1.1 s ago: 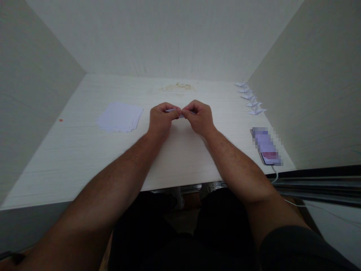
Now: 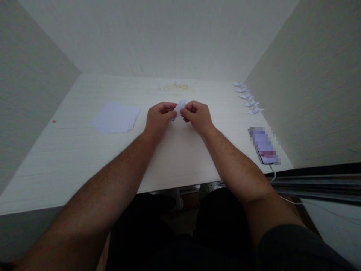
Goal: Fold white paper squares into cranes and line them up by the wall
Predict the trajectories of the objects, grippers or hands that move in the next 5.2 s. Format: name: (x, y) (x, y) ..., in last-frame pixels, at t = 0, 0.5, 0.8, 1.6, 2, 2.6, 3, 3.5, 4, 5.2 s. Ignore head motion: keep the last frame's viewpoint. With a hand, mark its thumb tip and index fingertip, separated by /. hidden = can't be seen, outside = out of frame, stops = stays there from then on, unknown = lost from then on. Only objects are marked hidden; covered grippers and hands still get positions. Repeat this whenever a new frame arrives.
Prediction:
left hand: (178, 114)/(177, 108) (178, 111)/(172, 113) (180, 111)/(174, 114) (180, 111)/(177, 114) (181, 112)/(178, 115) (181, 114)/(180, 118) (181, 113)/(180, 116) (181, 113)/(181, 116) (180, 112)/(179, 115) (178, 111)/(177, 115)
right hand: (178, 110)/(184, 113) (177, 109)/(181, 110) (179, 110)/(181, 111) (182, 110)/(182, 110) (181, 110)/(183, 112) (183, 112)/(183, 113) (182, 112)/(180, 113) (182, 111)/(183, 115) (180, 110)/(180, 117) (181, 111)/(175, 114)

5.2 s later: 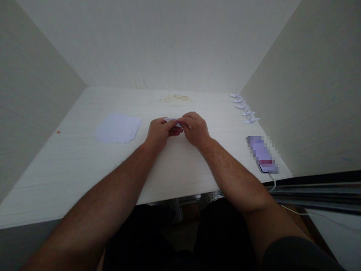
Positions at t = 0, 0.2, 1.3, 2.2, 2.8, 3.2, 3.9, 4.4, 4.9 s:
right hand: (181, 121)/(176, 124) (181, 121)/(177, 124) (178, 121)/(179, 121) (179, 121)/(179, 120) (178, 122)/(179, 121) (176, 121)/(180, 120) (173, 117)/(180, 119) (177, 124)/(180, 125) (180, 123)/(182, 126)

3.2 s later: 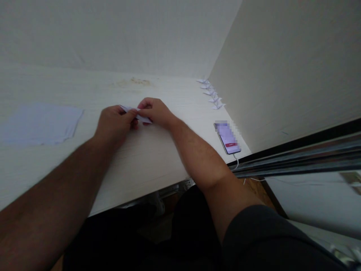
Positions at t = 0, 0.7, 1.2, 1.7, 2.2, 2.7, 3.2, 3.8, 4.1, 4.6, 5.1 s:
left hand: (137, 112)/(137, 119) (135, 116)/(130, 116) (135, 115)/(130, 116) (140, 117)/(136, 115) (138, 114)/(133, 116) (134, 112)/(129, 118) (134, 111)/(129, 117) (134, 110)/(128, 116) (135, 110)/(128, 115) (132, 113)/(134, 113) (136, 114)/(128, 104)
right hand: (134, 111)/(138, 110) (130, 107)/(140, 109) (135, 114)/(139, 115) (139, 113)/(142, 117) (137, 114)/(142, 117) (132, 115)/(140, 118) (135, 115)/(141, 119) (134, 116)/(140, 120) (138, 114)/(142, 117) (140, 111)/(138, 109) (135, 112)/(139, 110)

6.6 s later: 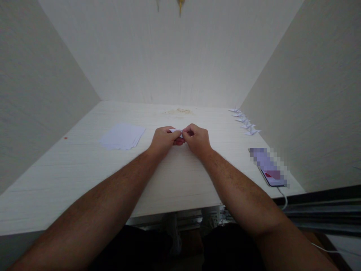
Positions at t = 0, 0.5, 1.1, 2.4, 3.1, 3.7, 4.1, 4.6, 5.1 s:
left hand: (183, 133)/(180, 135) (182, 133)/(179, 135) (180, 133)/(178, 133) (183, 131)/(180, 129) (181, 131)/(180, 131) (182, 131)/(179, 131) (182, 132)/(178, 132) (181, 130)/(178, 131) (181, 130)/(178, 127)

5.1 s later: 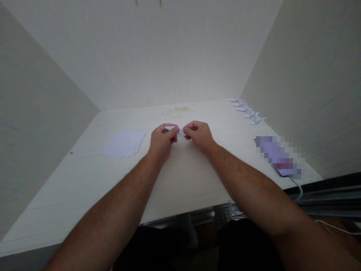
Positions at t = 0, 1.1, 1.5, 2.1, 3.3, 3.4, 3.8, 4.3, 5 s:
left hand: (181, 130)/(177, 127) (180, 129)/(174, 134) (180, 128)/(176, 133) (179, 128)/(176, 129) (182, 132)/(177, 136) (183, 133)/(178, 137) (181, 131)/(179, 132) stops

